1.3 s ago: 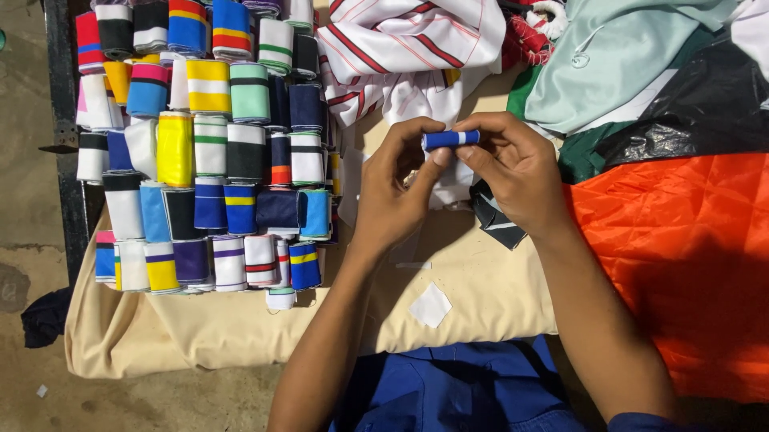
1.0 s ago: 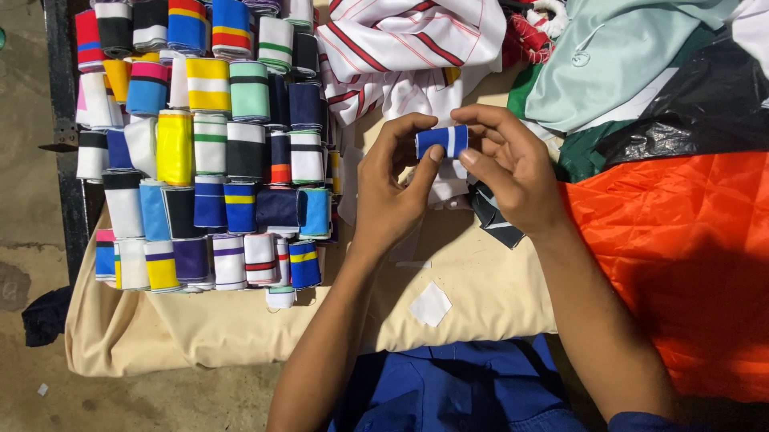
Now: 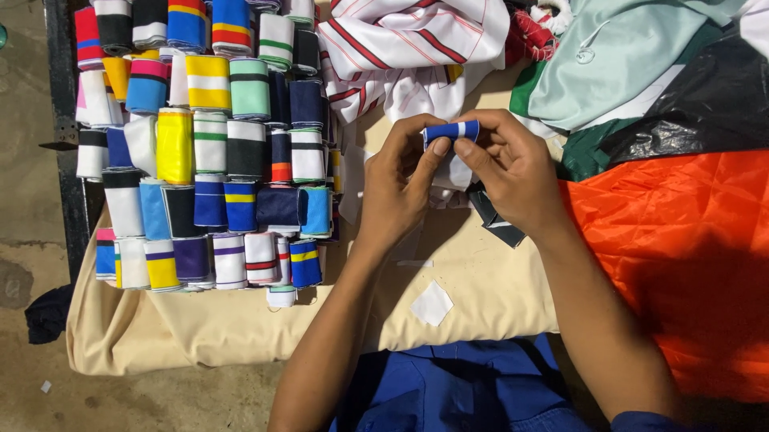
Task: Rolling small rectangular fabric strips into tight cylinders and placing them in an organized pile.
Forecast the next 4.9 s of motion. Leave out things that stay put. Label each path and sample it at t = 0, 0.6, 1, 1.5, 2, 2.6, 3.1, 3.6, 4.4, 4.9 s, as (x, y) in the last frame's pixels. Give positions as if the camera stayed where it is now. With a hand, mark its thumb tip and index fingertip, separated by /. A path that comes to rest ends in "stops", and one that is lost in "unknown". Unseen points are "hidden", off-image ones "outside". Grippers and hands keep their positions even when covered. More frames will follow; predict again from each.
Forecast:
blue fabric strip with white stripe: (451, 132) (450, 134) (451, 137) (453, 136) (452, 135) (449, 137) (450, 136) (445, 141) (455, 134) (315, 232)
left hand: (441, 143)/(439, 121) (443, 146)/(435, 113) (446, 148)/(445, 125) (438, 152)/(440, 132) (445, 152)/(444, 130) (445, 148)/(436, 111) (443, 148)/(438, 127) (443, 145)/(435, 126) (442, 152)/(446, 135) (289, 316)/(283, 300)
right hand: (461, 140)/(455, 118) (466, 147)/(459, 115) (460, 146)/(460, 113) (460, 145)/(462, 122) (463, 141)/(464, 123) (464, 154)/(459, 120) (459, 146)/(459, 125) (457, 151)/(456, 120) (467, 139)/(478, 105) (320, 236)/(321, 210)

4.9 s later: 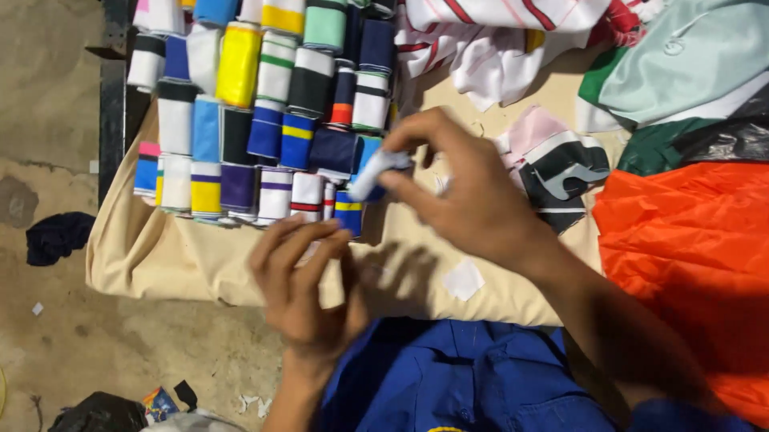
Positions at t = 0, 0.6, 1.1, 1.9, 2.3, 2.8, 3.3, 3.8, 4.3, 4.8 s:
blue fabric strip with white stripe: (376, 174) (270, 197) (267, 190) stops
black and white fabric strip with grey back: (565, 172) (565, 172) (565, 172) (540, 188) (570, 179) (548, 137) (546, 134) (550, 133) stops
left hand: (343, 251)/(341, 233) (245, 232)/(234, 203) (257, 237)/(243, 206) (521, 200)/(529, 150) (565, 176)/(566, 159) (539, 147)/(534, 141) (543, 101)/(542, 73) (542, 124)/(546, 80) (532, 107)/(531, 98) (525, 103)/(547, 97)
right hand: (384, 177)/(393, 148) (251, 191)/(250, 173) (266, 196)/(257, 187) (539, 173)/(531, 157) (596, 150)/(581, 126) (557, 126)/(548, 111) (620, 111)/(581, 126) (557, 108)/(553, 117) (568, 108)/(556, 117) (571, 116)/(551, 112)

